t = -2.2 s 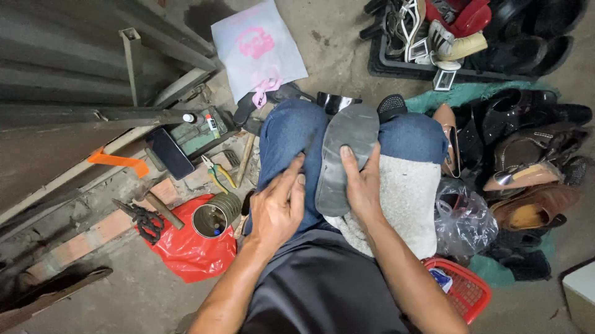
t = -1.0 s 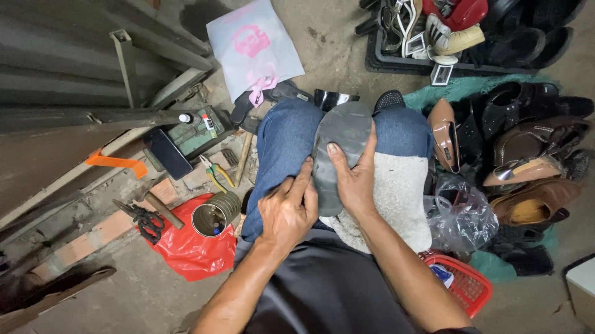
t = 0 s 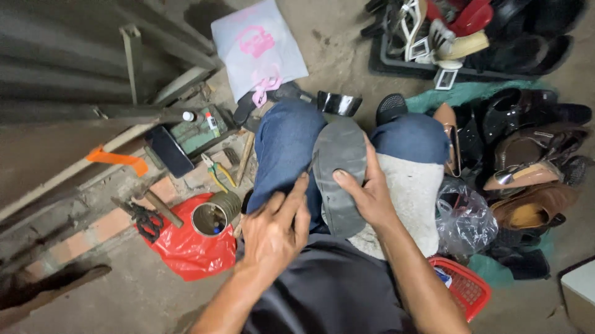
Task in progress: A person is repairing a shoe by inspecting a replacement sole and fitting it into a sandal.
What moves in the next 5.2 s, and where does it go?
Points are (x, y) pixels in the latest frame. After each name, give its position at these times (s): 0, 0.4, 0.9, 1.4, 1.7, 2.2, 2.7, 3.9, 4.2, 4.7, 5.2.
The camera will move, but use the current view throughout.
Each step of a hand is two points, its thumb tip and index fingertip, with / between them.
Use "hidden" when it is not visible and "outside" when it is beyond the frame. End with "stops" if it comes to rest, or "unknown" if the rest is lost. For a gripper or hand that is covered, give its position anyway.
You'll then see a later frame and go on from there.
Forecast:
sandal with gray rubber sole: (339, 176) (333, 174) (334, 173) (330, 186) (329, 181) (331, 177) (334, 179) (344, 183) (343, 181) (341, 179) (335, 177)
thin metal knife: (306, 173) (302, 168) (304, 158) (292, 179) (291, 170) (293, 156) (291, 156) (276, 178) (276, 176) stops
left hand: (302, 201)/(305, 175) (300, 193)/(307, 172) (302, 179)/(309, 161) (289, 204)/(292, 181) (288, 195)/(292, 171) (289, 179)/(294, 156) (283, 179)/(291, 160) (272, 200)/(275, 180) (273, 199)/(274, 178) (268, 194)/(274, 173) (265, 200)/(272, 176)
right hand: (337, 171)/(356, 130) (326, 168)/(347, 126) (326, 166)/(348, 125) (325, 186)/(335, 144) (320, 179)/(330, 143) (321, 174)/(327, 142) (324, 175)/(330, 141) (328, 208)/(332, 166) (322, 200)/(343, 169) (321, 201)/(342, 166) (328, 198)/(351, 178)

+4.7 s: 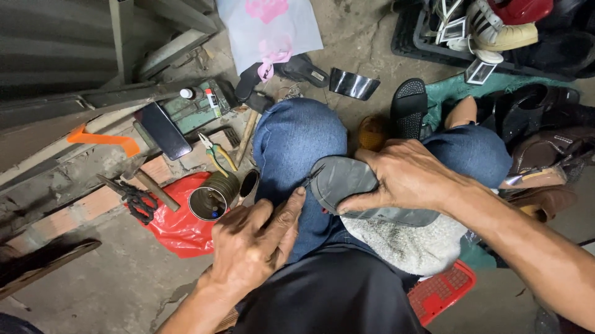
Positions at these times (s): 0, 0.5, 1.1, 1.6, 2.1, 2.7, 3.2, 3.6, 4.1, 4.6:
sandal with gray rubber sole: (366, 189) (371, 198) (382, 189) (373, 173) (374, 173) (372, 173) (373, 169) (369, 143) (377, 141) (372, 140)
thin metal knife: (303, 186) (300, 190) (299, 212) (294, 210) (295, 203) (298, 190) (296, 202) (308, 194) (319, 184) (321, 174)
left hand: (293, 212)/(302, 191) (290, 219)/(300, 194) (297, 238)/(299, 217) (293, 234)/(294, 215) (290, 225)/(295, 207) (273, 211)/(295, 195) (280, 230)/(297, 212) (301, 217)/(311, 201) (311, 207)/(322, 189) (312, 194)/(324, 184)
right hand: (344, 213)/(367, 173) (361, 222)/(388, 201) (340, 201)/(337, 200) (336, 190)/(343, 186) (335, 192)/(336, 185) (330, 194)/(331, 185) (336, 196)/(335, 175) (345, 167)/(347, 155) (347, 167)/(348, 151) (344, 169)/(344, 150)

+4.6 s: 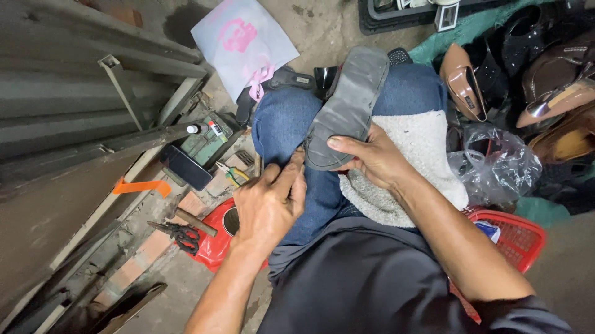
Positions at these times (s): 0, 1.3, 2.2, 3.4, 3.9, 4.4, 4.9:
sandal with gray rubber sole: (349, 109) (344, 129) (361, 119) (350, 130) (350, 128) (350, 127) (351, 118)
thin metal knife: (301, 148) (313, 149) (296, 141) (326, 153) (324, 153) (328, 137) (334, 124)
left hand: (298, 168)/(307, 157) (311, 170)/(317, 155) (298, 158)/(293, 133) (325, 179)/(330, 160) (323, 179)/(329, 161) (327, 162)/(333, 146) (335, 150)/(338, 130)
right hand: (330, 143)/(329, 128) (333, 165)/(330, 150) (338, 151)/(353, 122) (339, 138)/(344, 125) (339, 136)/(344, 124) (339, 135)/(344, 125) (338, 131)/(343, 123)

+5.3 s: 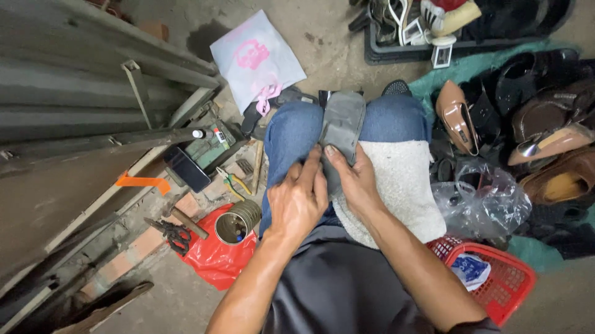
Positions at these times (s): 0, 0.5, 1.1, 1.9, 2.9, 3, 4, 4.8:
sandal with gray rubber sole: (339, 141) (340, 137) (340, 137) (334, 157) (338, 162) (336, 163) (338, 162) (339, 155)
thin metal knife: (319, 144) (320, 139) (323, 137) (315, 159) (304, 159) (300, 159) (317, 164) (321, 152)
left hand: (317, 168)/(321, 149) (321, 165)/(323, 144) (325, 159)/(326, 142) (315, 182)/(317, 160) (303, 182)/(307, 162) (298, 183)/(302, 164) (317, 188)/(319, 167) (320, 175)/(323, 154)
right hand: (327, 146)/(330, 141) (327, 147)/(331, 141) (328, 148)/(330, 139) (331, 143)/(348, 146) (333, 136)/(350, 121) (333, 138)/(347, 120) (338, 130)/(346, 123) (337, 124)/(358, 122)

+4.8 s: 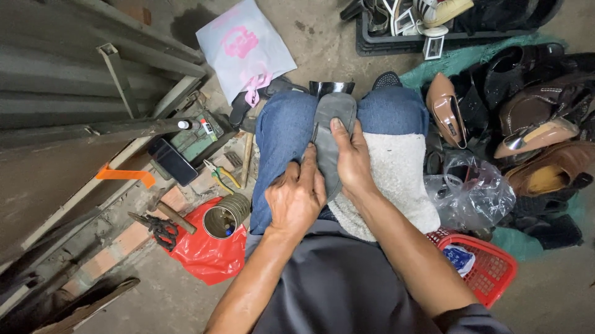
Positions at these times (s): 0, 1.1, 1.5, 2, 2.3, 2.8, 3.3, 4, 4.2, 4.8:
sandal with gray rubber sole: (331, 147) (331, 148) (330, 146) (330, 149) (330, 148) (328, 147) (324, 155) (322, 186) stops
thin metal knife: (312, 143) (309, 144) (310, 142) (315, 123) (311, 141) (314, 123) (306, 125) (291, 173) (293, 169) (293, 162)
left hand: (311, 166)/(315, 145) (309, 167)/(313, 146) (310, 166)/(313, 144) (314, 146)/(316, 128) (309, 163)/(314, 144) (313, 145)/(317, 126) (302, 146)/(308, 136) (293, 197)/(290, 176) (294, 193)/(291, 171) (289, 186)/(297, 170)
right hand: (329, 114)/(349, 113) (332, 114)/(356, 120) (338, 119)/(352, 117) (324, 112)/(340, 110) (326, 113)/(341, 112) (322, 113)/(339, 112) (317, 122)/(338, 116) (314, 169)/(318, 161) (315, 167)/(317, 155) (314, 167)/(317, 151)

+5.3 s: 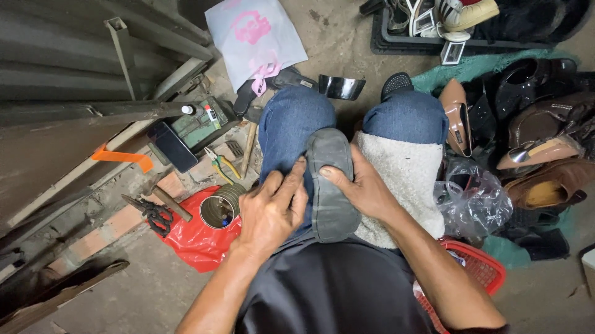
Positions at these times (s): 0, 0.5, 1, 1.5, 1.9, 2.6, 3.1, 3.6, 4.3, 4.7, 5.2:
sandal with gray rubber sole: (332, 186) (329, 184) (327, 184) (331, 179) (333, 177) (341, 168) (346, 172) (348, 177) (342, 171) (351, 176) (350, 169)
thin metal knife: (303, 157) (276, 163) (288, 167) (288, 156) (290, 147) (290, 142) (291, 147) (285, 166) (297, 138) (304, 140) (258, 167)
left hand: (296, 180)/(307, 166) (271, 191)/(273, 167) (285, 195)/(286, 170) (281, 182)/(285, 158) (280, 168)/(293, 156) (273, 161)/(290, 150) (274, 170)/(288, 160) (277, 187)/(283, 168) (291, 161)/(297, 142) (298, 162)/(307, 141) (258, 191)/(258, 168)
right hand: (325, 168)/(327, 149) (323, 171)/(323, 155) (318, 170)/(324, 157) (318, 167)/(321, 158) (314, 162)/(319, 153) (320, 159)/(323, 152) (321, 162)/(324, 154) (319, 178)/(337, 168) (317, 178)/(329, 132) (341, 191)/(312, 196) (324, 164)/(314, 164)

